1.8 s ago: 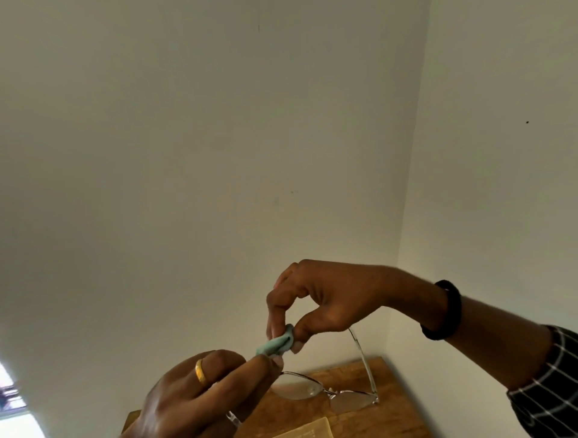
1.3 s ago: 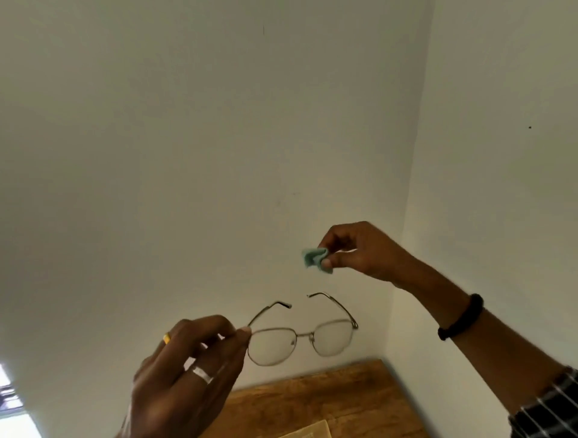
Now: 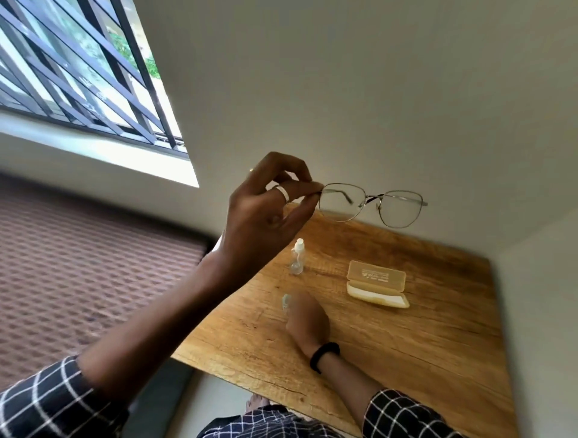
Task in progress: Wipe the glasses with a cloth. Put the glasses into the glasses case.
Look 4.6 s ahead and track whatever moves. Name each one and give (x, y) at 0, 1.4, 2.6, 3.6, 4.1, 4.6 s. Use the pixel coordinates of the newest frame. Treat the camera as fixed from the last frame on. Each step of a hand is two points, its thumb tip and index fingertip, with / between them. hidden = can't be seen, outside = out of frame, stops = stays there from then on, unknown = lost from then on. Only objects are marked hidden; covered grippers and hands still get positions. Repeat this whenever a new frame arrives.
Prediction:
metal-framed glasses: (373, 199) (440, 281) (426, 277) (405, 302) (388, 283) (379, 295)
left hand: (312, 190)/(311, 184) (384, 259)/(391, 251) (363, 262)/(374, 255) (365, 285)/(371, 287) (364, 268)/(365, 270) (357, 278)/(356, 277)
right hand: (287, 309)/(289, 306) (495, 312)/(498, 290) (503, 303)/(501, 288) (443, 314)/(439, 307) (418, 290)/(416, 287) (407, 297)/(406, 291)

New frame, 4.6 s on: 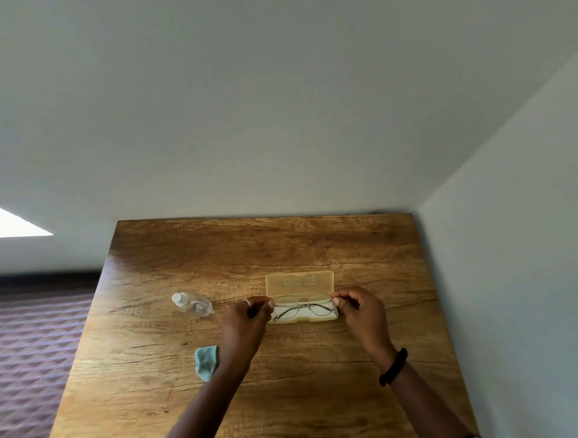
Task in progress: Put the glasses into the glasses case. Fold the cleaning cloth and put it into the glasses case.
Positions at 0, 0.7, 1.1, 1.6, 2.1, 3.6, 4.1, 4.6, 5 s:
light blue cleaning cloth: (206, 361) (206, 361) (206, 361) (206, 361) (206, 361) (225, 372) (257, 383) (260, 401) (237, 405)
left hand: (272, 302)/(272, 300) (274, 305)/(274, 300) (274, 303)/(275, 299) (271, 302)/(271, 297) (253, 310)/(254, 306) (205, 379)/(207, 364) (242, 400)/(243, 397) (225, 388)/(233, 389) (216, 389)/(227, 389)
right hand: (335, 300)/(331, 296) (335, 309)/(332, 305) (335, 310)/(334, 305) (334, 306)/(333, 301) (349, 298)/(348, 292) (226, 378)/(221, 370) (257, 387)/(255, 380) (273, 395)/(268, 390) (258, 418)/(254, 399)

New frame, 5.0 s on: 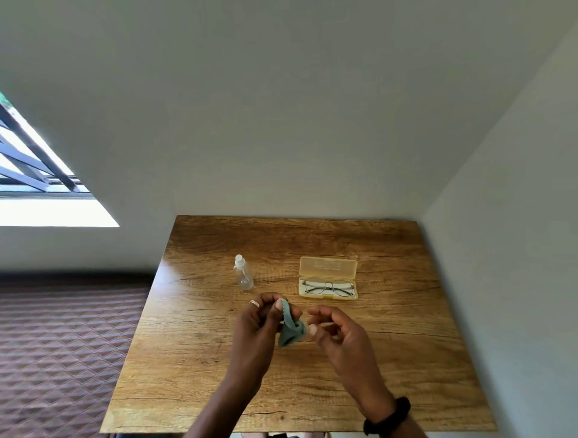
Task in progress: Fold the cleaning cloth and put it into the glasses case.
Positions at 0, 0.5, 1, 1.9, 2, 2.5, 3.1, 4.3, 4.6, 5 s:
light blue cleaning cloth: (290, 327) (296, 316) (302, 339) (303, 359) (302, 361) (300, 339) (301, 351) (299, 355) (299, 349) (310, 352)
left hand: (281, 301)/(287, 306) (292, 298)/(296, 300) (277, 305)/(279, 313) (255, 351)/(261, 354) (252, 356)/(257, 359) (274, 307)/(276, 306) (267, 343)/(267, 341) (261, 346)/(264, 339) (275, 339)/(273, 333) (273, 337)/(271, 334)
right hand: (309, 328)/(308, 312) (295, 320)/(293, 307) (319, 335)/(320, 337) (342, 356)/(341, 355) (344, 359)/(344, 357) (329, 313)/(329, 313) (331, 349)/(330, 346) (333, 377)/(330, 373) (280, 371)/(280, 370) (274, 375)/(274, 369)

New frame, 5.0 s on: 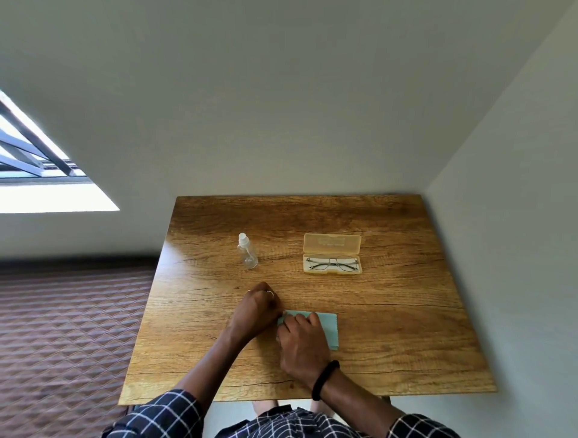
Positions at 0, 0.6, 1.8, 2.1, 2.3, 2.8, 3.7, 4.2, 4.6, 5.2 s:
light blue cleaning cloth: (316, 325) (319, 321) (326, 329) (326, 324) (327, 323) (334, 330) (335, 331) (328, 332) (325, 333) (330, 333)
left hand: (280, 312)/(277, 309) (301, 300)/(293, 302) (315, 308)/(308, 310) (309, 309)/(304, 311) (312, 310)/(304, 308) (334, 307)/(323, 305) (329, 316)/(321, 311) (315, 323)/(316, 313) (316, 323)/(317, 316) (321, 327)/(321, 325)
right hand: (282, 347)/(282, 342) (304, 331)/(305, 333) (328, 351)/(331, 352) (303, 351)/(315, 347) (312, 346)/(317, 348) (336, 343)/(339, 345) (342, 343)/(348, 341) (348, 336)/(348, 330) (334, 347)/(338, 337) (342, 339)/(344, 339)

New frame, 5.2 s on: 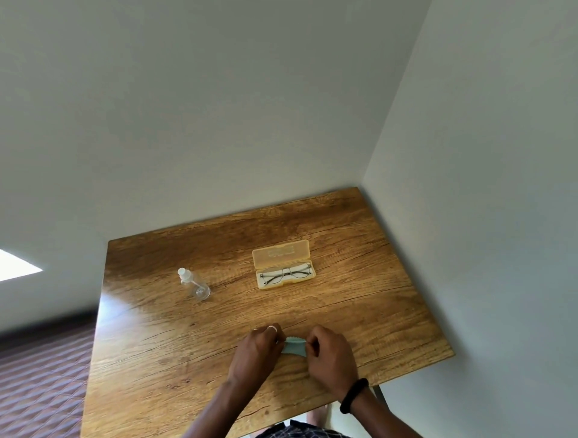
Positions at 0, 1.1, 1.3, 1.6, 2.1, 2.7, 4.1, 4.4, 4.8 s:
light blue cleaning cloth: (294, 346) (288, 271) (286, 269) (286, 269) (287, 271) (287, 271) (288, 270) (288, 270) hidden
left hand: (284, 343)/(284, 341) (273, 267)/(275, 265) (274, 267)/(271, 263) (273, 268)/(270, 264) (275, 268)/(269, 265) (273, 280)/(251, 265) (273, 290)/(249, 253) (272, 287)/(255, 258) (266, 288)/(260, 275)
right hand: (308, 349)/(309, 349) (298, 266)/(299, 270) (295, 262)/(296, 266) (296, 263)/(297, 264) (295, 266)/(299, 264) (296, 266)/(300, 266) (310, 290)/(301, 236) (308, 285)/(302, 248) (310, 280)/(303, 257)

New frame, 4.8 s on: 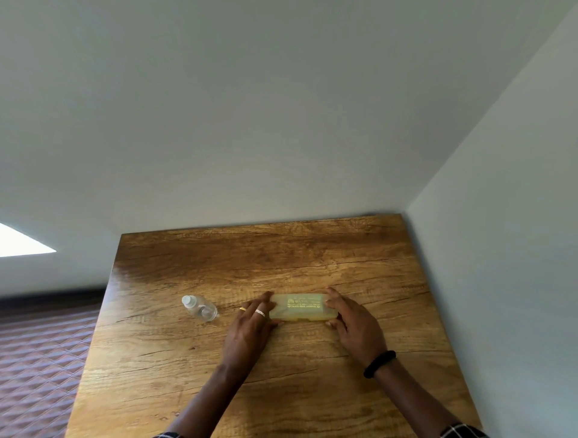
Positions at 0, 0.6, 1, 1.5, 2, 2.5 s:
translucent yellow glasses case: (303, 307) (302, 305) (303, 308) (303, 309) (298, 311) (289, 311)
left hand: (278, 323)/(274, 305) (279, 318)/(275, 306) (280, 326)/(275, 311) (279, 328)/(274, 307) (263, 327)/(266, 305) (252, 327)/(257, 301)
right hand: (329, 322)/(325, 294) (338, 321)/(324, 304) (335, 326)/(324, 310) (332, 328)/(323, 309) (334, 322)/(320, 307) (325, 318)/(311, 296)

